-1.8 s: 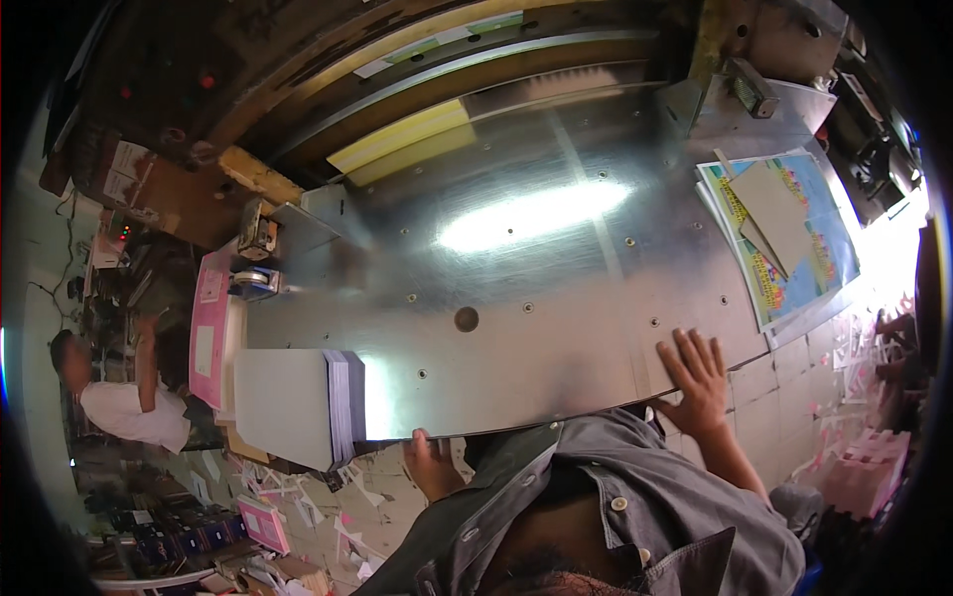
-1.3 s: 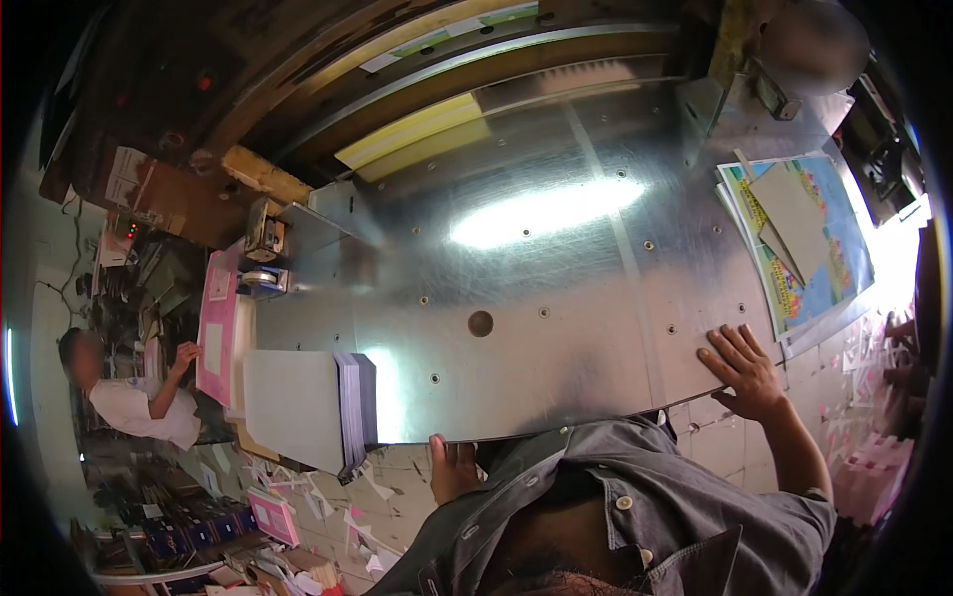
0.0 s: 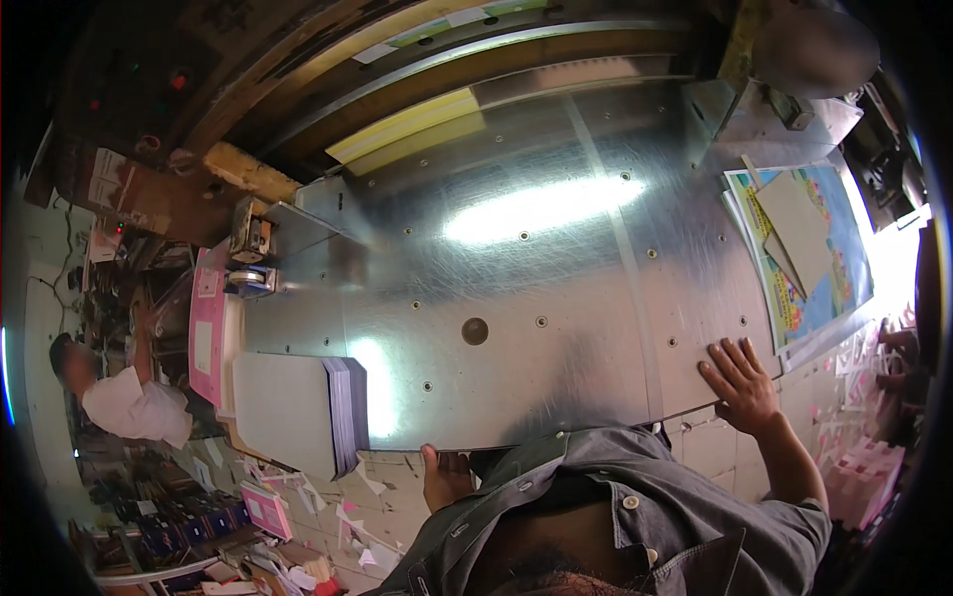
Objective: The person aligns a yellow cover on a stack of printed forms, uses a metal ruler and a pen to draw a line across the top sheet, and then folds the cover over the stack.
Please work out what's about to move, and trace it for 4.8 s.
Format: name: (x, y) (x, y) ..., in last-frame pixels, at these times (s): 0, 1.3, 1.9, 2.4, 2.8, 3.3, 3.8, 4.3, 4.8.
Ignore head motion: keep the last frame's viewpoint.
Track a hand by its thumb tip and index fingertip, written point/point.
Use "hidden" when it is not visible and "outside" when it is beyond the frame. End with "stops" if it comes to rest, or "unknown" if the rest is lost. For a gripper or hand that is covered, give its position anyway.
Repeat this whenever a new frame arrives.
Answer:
bundle of yellow paper strips: hidden (402, 154) (392, 159) (396, 156) (420, 174) (475, 391) (536, 392) (520, 397) (515, 362)
left hand: (417, 448)/(436, 440) (436, 432)/(403, 438) (503, 397)/(476, 381) (503, 397)/(477, 382) (500, 381)/(472, 364) (555, 444)/(490, 367) (478, 435)/(471, 403) (450, 441)/(444, 427) (432, 394)/(422, 375)
right hand: (721, 406)/(703, 367) (642, 372)/(647, 304) (429, 176)/(434, 130) (420, 167)/(435, 125) (447, 163)/(450, 142) (522, 363)/(512, 348) (520, 418)/(519, 400) (499, 424)/(504, 402) (500, 382)/(498, 360)

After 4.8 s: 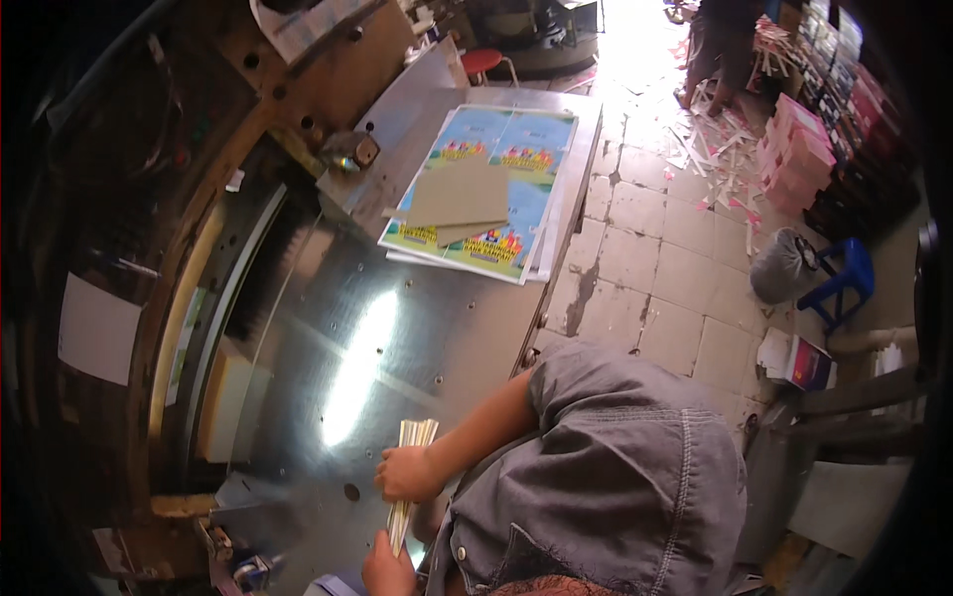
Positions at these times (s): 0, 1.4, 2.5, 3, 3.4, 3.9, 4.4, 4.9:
stack of printed forms with yellow cover: (223, 399) (223, 399) (232, 402) (243, 404) (308, 429) (376, 408) (378, 435) (373, 443)
bundle of yellow paper strips: (407, 483) (528, 147) stops
left hand: (401, 545)/(385, 539) (333, 483)/(307, 486) (243, 443)/(235, 456) (282, 459)/(273, 470) (400, 494)/(379, 495) (352, 516)/(340, 509) (362, 482)/(348, 462) (365, 492)/(320, 481)
right hand: (416, 501)/(399, 491) (451, 187)/(443, 143) (279, 374)/(257, 337) (304, 361)/(290, 332) (371, 354)/(345, 304) (441, 359)/(406, 321) (439, 374)/(405, 360) (436, 377)/(408, 363)

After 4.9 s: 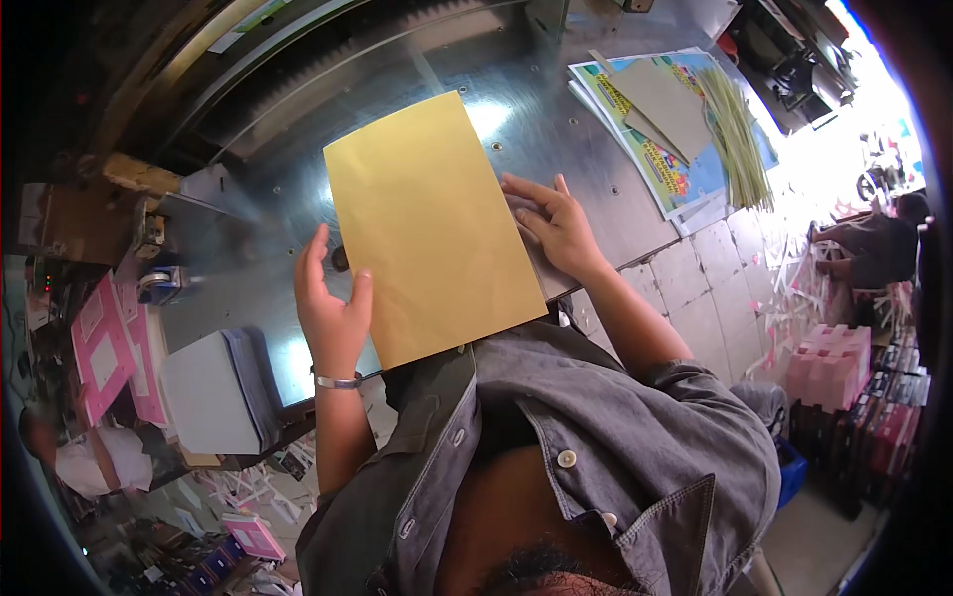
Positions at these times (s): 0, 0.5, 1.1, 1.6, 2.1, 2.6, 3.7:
stack of printed forms with yellow cover: (432, 226) (457, 203) (455, 197) (405, 238) (399, 248) (372, 252) (337, 223)
left hand: (360, 270)/(321, 227) (470, 352)/(447, 308) (459, 323)/(445, 307) (319, 369)/(312, 351) (321, 390)/(328, 374) (339, 377)/(356, 348) (230, 247)/(251, 226)
right hand: (521, 214)/(506, 179) (503, 214)/(498, 183) (517, 211)/(513, 185) (519, 211)/(515, 186) (526, 209)/(518, 185) (560, 251)/(543, 221) (495, 203)/(485, 165)

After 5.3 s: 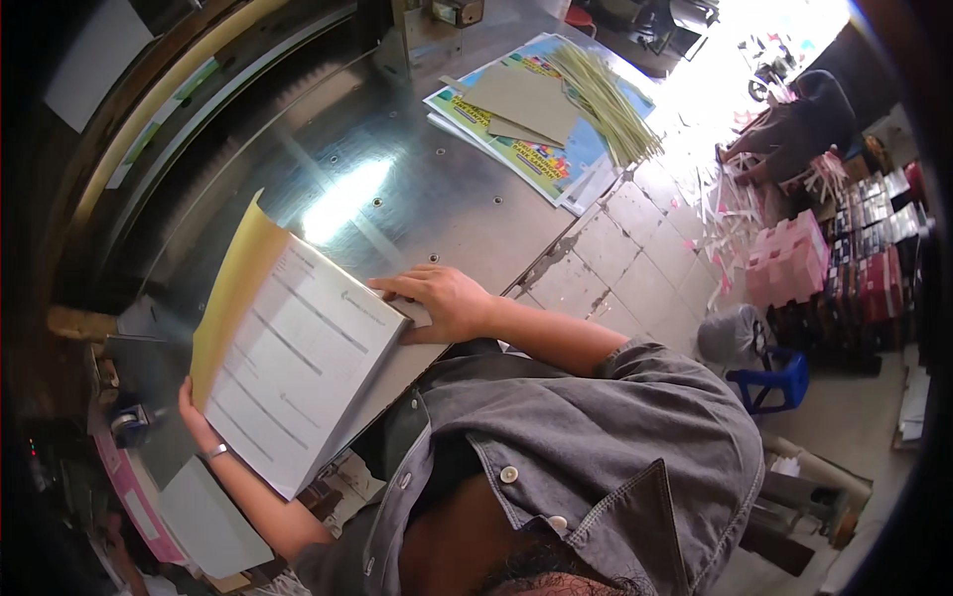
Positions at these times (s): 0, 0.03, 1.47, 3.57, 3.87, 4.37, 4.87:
stack of printed forms with yellow cover: (290, 358) (288, 360) (314, 335) (326, 358) (321, 368) (326, 359) (333, 350)
metal ruler: hidden hidden hidden hidden (297, 179) (379, 244) (411, 236)
left hand: (184, 378)/(199, 367) (185, 376)/(199, 364) (185, 384)/(222, 353) (169, 416)/(180, 368) (227, 491)/(233, 441) (282, 504)/(250, 460) (347, 476)/(263, 451)

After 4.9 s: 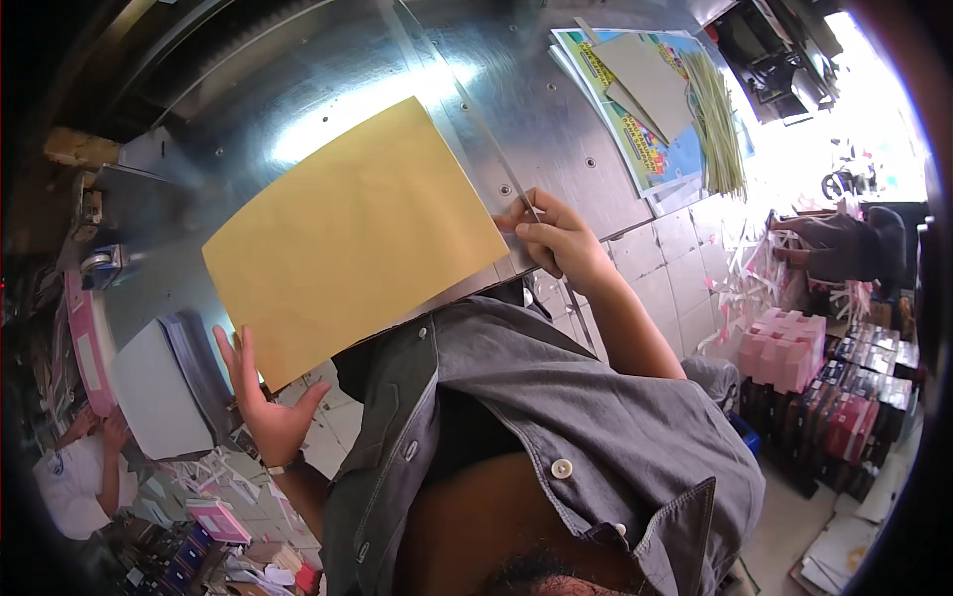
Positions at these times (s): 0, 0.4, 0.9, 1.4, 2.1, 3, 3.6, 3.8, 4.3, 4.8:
metal ruler: (497, 156) (511, 165) (524, 167) (522, 167) (523, 166) (566, 97) (477, 142) (472, 141) (451, 143) (446, 142)
left hand: (327, 383)/(244, 328) (316, 377)/(287, 346) (312, 375)/(290, 347) (283, 362)/(280, 350) (230, 210)/(208, 195) (257, 190)/(260, 166) (275, 221)/(262, 170) (279, 225)/(256, 169) (285, 238)/(252, 179) (281, 240)/(247, 180)
right hand: (521, 230)/(517, 223) (524, 223)/(516, 217) (534, 218)/(527, 215) (532, 215)/(523, 209) (529, 223)/(527, 215) (613, 155)/(603, 123) (556, 135)/(538, 105) (548, 127)/(527, 99) (544, 127)/(516, 98) (532, 125)/(508, 94)

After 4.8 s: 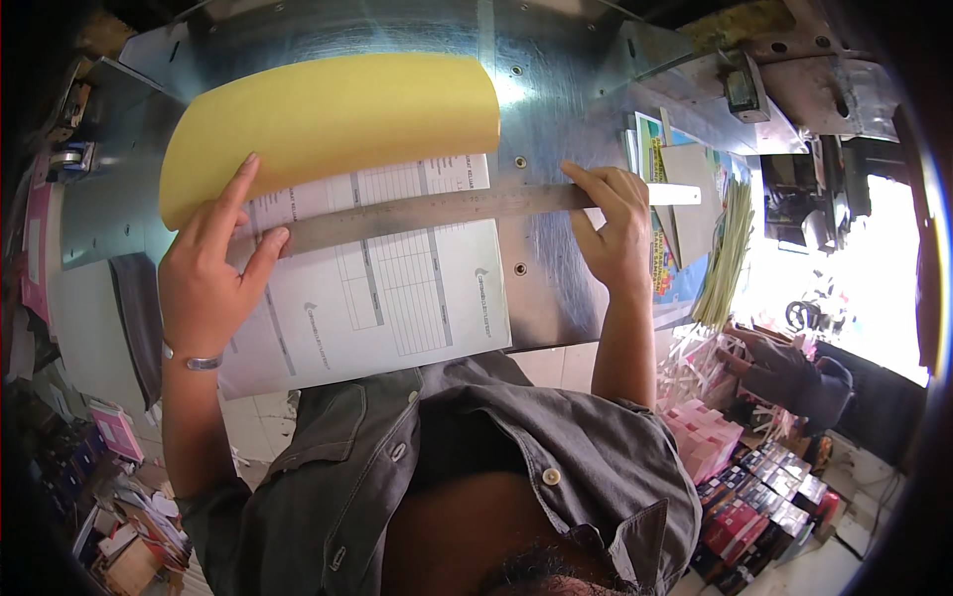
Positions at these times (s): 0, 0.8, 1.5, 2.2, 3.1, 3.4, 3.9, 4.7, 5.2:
stack of printed forms with yellow cover: (357, 250) (359, 250) (362, 249) (362, 246) (363, 243) (362, 243) (363, 245) (336, 260) (326, 261)
metal ruler: (491, 203) (493, 201) (498, 199) (501, 198) (501, 196) (502, 196) (502, 196) (454, 214) (385, 215)
left hand: (271, 234)/(253, 154) (272, 235)/(255, 154) (273, 230)/(254, 152) (273, 230)/(254, 152) (274, 229)/(254, 152) (273, 229)/(254, 150) (273, 227)/(254, 152) (254, 242)/(219, 170) (239, 256)/(219, 206)
right hand: (576, 208)/(569, 167) (507, 212)/(506, 176) (526, 213)/(530, 179) (527, 212)/(532, 179) (524, 211)/(530, 177) (524, 211)/(529, 177) (525, 211)/(530, 178) (517, 219)/(508, 183) (441, 221)/(418, 187)

